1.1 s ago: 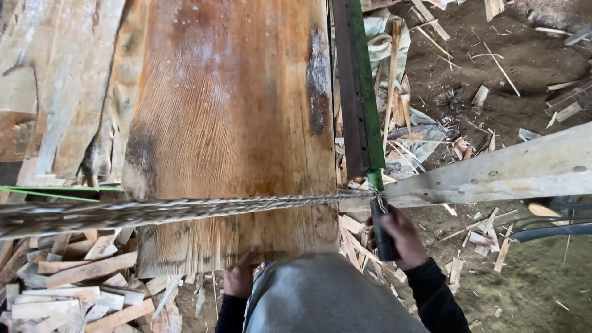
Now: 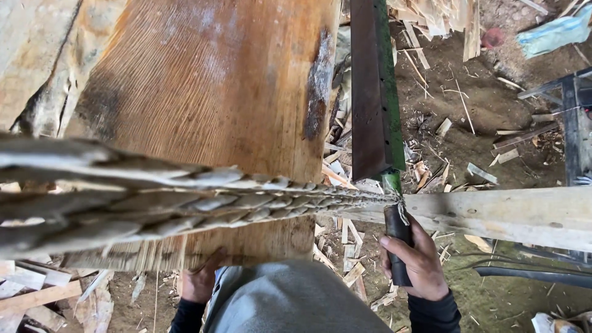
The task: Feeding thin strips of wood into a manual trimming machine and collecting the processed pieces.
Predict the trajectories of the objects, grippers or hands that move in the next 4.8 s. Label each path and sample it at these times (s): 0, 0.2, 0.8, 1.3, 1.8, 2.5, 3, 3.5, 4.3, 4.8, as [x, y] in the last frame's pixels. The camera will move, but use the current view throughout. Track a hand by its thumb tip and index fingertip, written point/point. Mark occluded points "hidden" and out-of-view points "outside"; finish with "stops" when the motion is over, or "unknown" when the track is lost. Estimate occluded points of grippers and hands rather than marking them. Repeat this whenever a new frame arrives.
wide orange-brown veneer sheet: [213, 79] [215, 75] [230, 57] [248, 61] [255, 46] [260, 43] [271, 43] [271, 43] [271, 43] [294, 42]
green trimmer blade lever with black handle: [374, 79] [367, 82] [368, 81] [359, 92] [373, 91] [360, 96] [377, 92] [355, 94] [386, 97] [364, 99]
left hand: [214, 256]/[225, 247] [220, 246]/[228, 237] [236, 217]/[240, 212] [233, 225]/[240, 209] [242, 191]/[250, 180] [247, 181]/[248, 173] [394, 264]/[410, 241] [363, 266]/[353, 253] [286, 181]/[289, 186] [283, 184]/[282, 184]
right hand: [383, 239]/[384, 214] [371, 241]/[376, 215] [370, 239]/[376, 216] [351, 240]/[368, 219] [362, 246]/[372, 223] [344, 234]/[363, 215] [366, 242]/[372, 226] [359, 251]/[364, 234] [380, 218]/[375, 215] [331, 183]/[330, 177]

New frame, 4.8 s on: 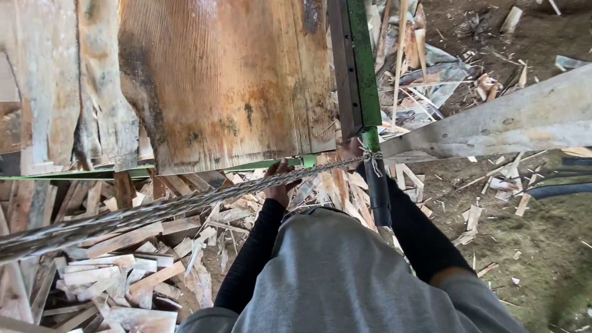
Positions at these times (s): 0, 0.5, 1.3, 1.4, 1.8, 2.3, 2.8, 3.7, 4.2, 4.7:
wide orange-brown veneer sheet: [222, 19] [219, 27] [201, 27] [201, 21] [215, 8] [206, 27] [230, 50] [239, 26] [249, 20] [235, 12]
green trimmer blade lever with black handle: [354, 46] [354, 46] [354, 46] [354, 46] [344, 16] outside [350, 22] [365, 29] [364, 32] [337, 35]
left hand: [284, 162]/[287, 161] [269, 157]/[276, 155] [265, 157]/[274, 158] [262, 157]/[271, 156] [261, 151]/[265, 155] [267, 194]/[269, 190] [272, 202]/[275, 197] [254, 203]/[257, 199] [262, 200]/[266, 197] [262, 202]/[264, 196]
right hand: [345, 145]/[344, 138] [328, 125]/[332, 114] [344, 147]/[337, 148] [364, 160]/[356, 154] [365, 180]/[368, 177] [379, 185]/[383, 169] [369, 194]/[369, 173] [377, 208]/[380, 165] [363, 206]/[373, 169] [347, 206]/[362, 170]

